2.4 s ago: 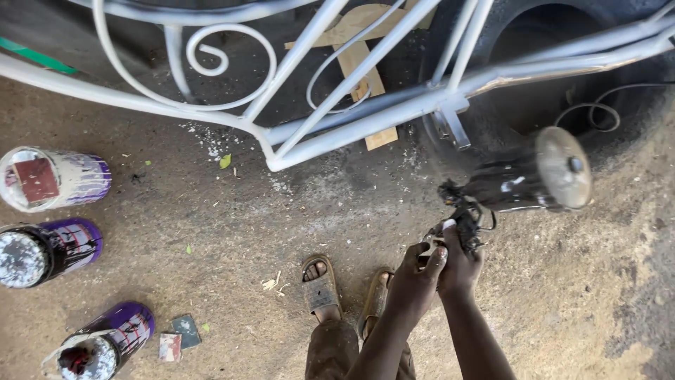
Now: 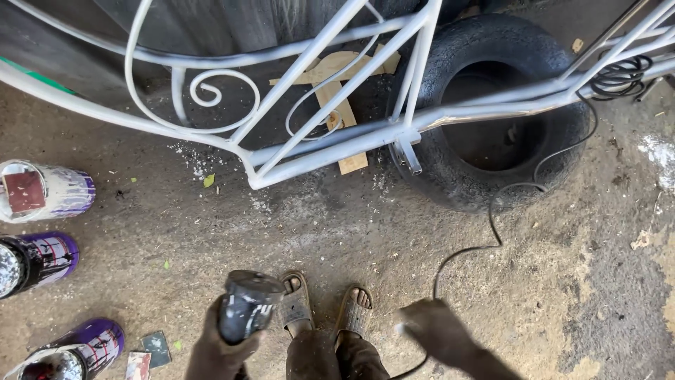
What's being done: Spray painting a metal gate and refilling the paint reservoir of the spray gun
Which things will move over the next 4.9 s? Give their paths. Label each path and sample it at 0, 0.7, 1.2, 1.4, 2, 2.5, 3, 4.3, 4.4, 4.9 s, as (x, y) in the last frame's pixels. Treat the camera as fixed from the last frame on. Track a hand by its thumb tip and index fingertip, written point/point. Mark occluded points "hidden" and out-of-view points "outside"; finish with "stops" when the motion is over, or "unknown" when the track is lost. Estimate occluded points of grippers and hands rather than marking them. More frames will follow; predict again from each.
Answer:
black spray gun with paint cup: (246, 313) (149, 325) (14, 330) outside outside (3, 239) outside outside stops
round black paint cup lid: (255, 285) (160, 289) (20, 280) outside outside outside outside outside outside outside
purple paint can with dark rag on lid: (72, 356) (72, 356) (72, 356) (72, 356) (72, 356) (62, 364) outside outside stops
purple paint can with speckled black lid: (35, 262) (35, 262) (35, 262) (35, 262) (35, 262) (35, 262) (35, 262) outside outside outside
black air hose: (490, 237) (447, 262) (420, 277) (236, 258) hidden hidden hidden (4, 197) stops
left hand: (261, 340)/(228, 298) (169, 341)/(129, 307) (40, 345)/outside outside outside outside outside outside outside outside

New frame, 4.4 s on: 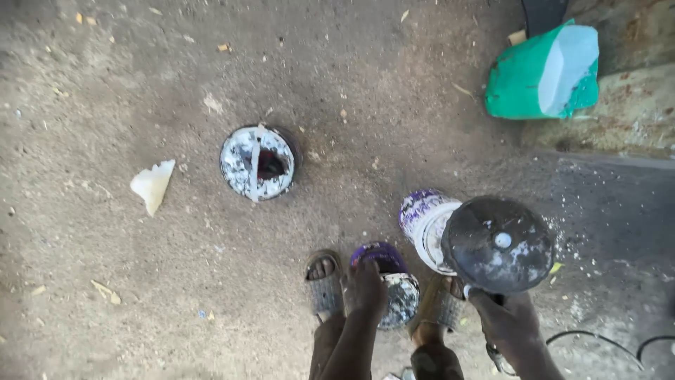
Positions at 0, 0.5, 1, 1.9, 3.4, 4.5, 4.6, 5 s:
black spray gun with paint cup: (496, 277) (499, 282) (569, 270) (618, 272) (643, 166) outside outside outside
round black paint cup lid: (499, 244) (505, 248) (585, 235) (621, 242) (664, 136) outside outside outside
purple paint can with speckled black lid: (386, 285) (339, 285) (254, 238) (413, 168) stops
white and purple paint can with sandpaper on lid: (428, 227) (428, 227) (428, 227) (455, 233) (349, 66) stops
left hand: (385, 280)/(377, 270) (334, 300)/(334, 306) (252, 250)/(242, 255) (523, 274)/(486, 254) outside outside outside (650, 234)/outside
right hand: (471, 293)/(474, 286) (480, 307)/(481, 298) (539, 292)/(538, 288) (582, 299)/(580, 278) (575, 191)/(569, 171) outside outside outside

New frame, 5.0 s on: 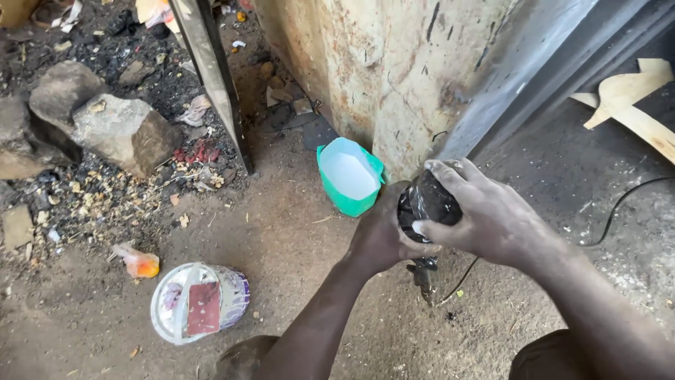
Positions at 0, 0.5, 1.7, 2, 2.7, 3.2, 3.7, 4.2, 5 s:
black spray gun with paint cup: (422, 226) (421, 224) (406, 234) (402, 233) (342, 242) (309, 256) (291, 212) (301, 232) (299, 258)
round black paint cup lid: (435, 197) (429, 202) (450, 195) (454, 190) stops
green cut-open plastic jug: (350, 176) (350, 176) (350, 176) (350, 176) (350, 176) (348, 183) (347, 186) (348, 182) (352, 193)
left hand: (436, 253)/(410, 185) (427, 247)/(409, 181) (410, 266)/(394, 202) (399, 267)/(383, 205) (361, 279)/(319, 222) (328, 292)/(285, 240) (304, 246)/(270, 203) (312, 264)/(285, 225) (302, 284)/(292, 250)
right hand: (418, 229)/(430, 165) (413, 244)/(424, 159) (449, 226)/(452, 221) (449, 206)/(449, 222) (382, 194)/(376, 205) (353, 213)/(358, 223) (368, 222)/(371, 219) (353, 174)/(365, 158) (372, 192)/(377, 193)

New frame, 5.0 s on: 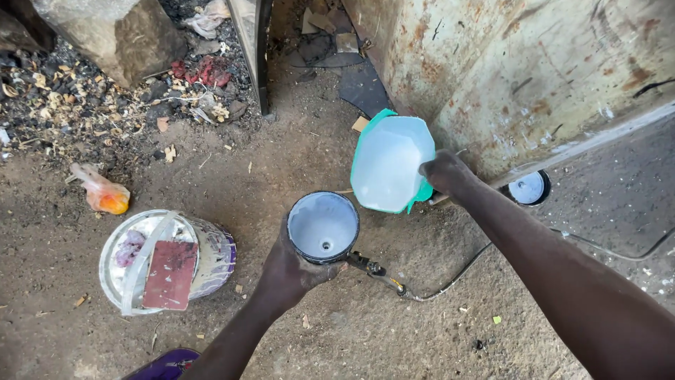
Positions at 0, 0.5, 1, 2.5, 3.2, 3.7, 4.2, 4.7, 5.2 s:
black spray gun with paint cup: (324, 230) (319, 230) (342, 227) (363, 231) stops
green cut-open plastic jug: (391, 163) (388, 161) (388, 122) (399, 130) (399, 124) stops
left hand: (321, 269)/(315, 217) (336, 266)/(311, 218) (346, 266)/(319, 209) (380, 269)/(345, 203) (379, 266)/(344, 201) (381, 269)/(347, 202) (383, 273)/(349, 206) stops
right hand: (424, 165)/(428, 168) (422, 162)/(424, 159) (430, 124)/(435, 126) (457, 109)/(469, 119) (459, 101)/(467, 117) (461, 100)/(475, 112) (462, 96)/(481, 111) (462, 97)/(481, 110) (462, 91)/(485, 105)

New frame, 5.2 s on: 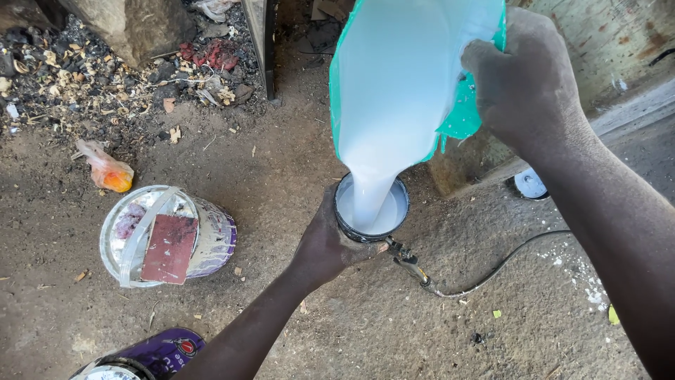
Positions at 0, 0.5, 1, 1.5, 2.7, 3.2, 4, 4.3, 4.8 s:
black spray gun with paint cup: (371, 210) (372, 210) (373, 210) (372, 209) (356, 204) (336, 209) (329, 210) (330, 208) (354, 202)
green cut-open plastic jug: (412, 77) (411, 79) (408, 81) (407, 81) (407, 102) (399, 122) (388, 113) (388, 111) (394, 108)
left hand: (387, 251)/(351, 179) (387, 248)/(353, 179) (388, 248)/(354, 180) (388, 249)/(352, 180) (370, 245)/(338, 174) (349, 250)/(320, 191) (350, 252)/(310, 189) (352, 250)/(310, 187) (374, 244)/(332, 177)
right hand: (478, 58)/(502, 71) (480, 64)/(505, 71) (477, 64)/(498, 76) (478, 61)/(497, 74) (447, 107)/(456, 102) (425, 133)/(423, 142) (407, 129)/(405, 130) (409, 117)/(407, 129) (426, 141)/(418, 157)

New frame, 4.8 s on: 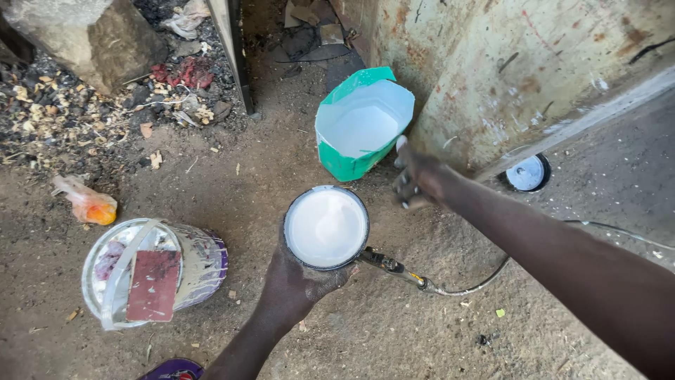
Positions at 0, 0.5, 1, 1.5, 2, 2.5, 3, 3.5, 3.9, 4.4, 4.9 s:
black spray gun with paint cup: (326, 229) (333, 234) (371, 241) (427, 225) (545, 218) (611, 226) outside outside outside outside outside
round black paint cup lid: (526, 172) (521, 175) (521, 199) (554, 200) hidden hidden hidden hidden hidden hidden hidden
left hand: (350, 273)/(302, 203) (359, 284)/(305, 204) (399, 294)/(349, 198) (445, 280)/(396, 166) (585, 305)/(511, 118) (635, 304)/(540, 111) outside outside (649, 304)/outside (661, 302)/outside outside
right hand: (401, 151)/(396, 167) (522, 175)/(551, 177) (535, 200)/(529, 204) (515, 270)/(511, 205) (572, 278)/(606, 51) outside outside outside outside outside outside

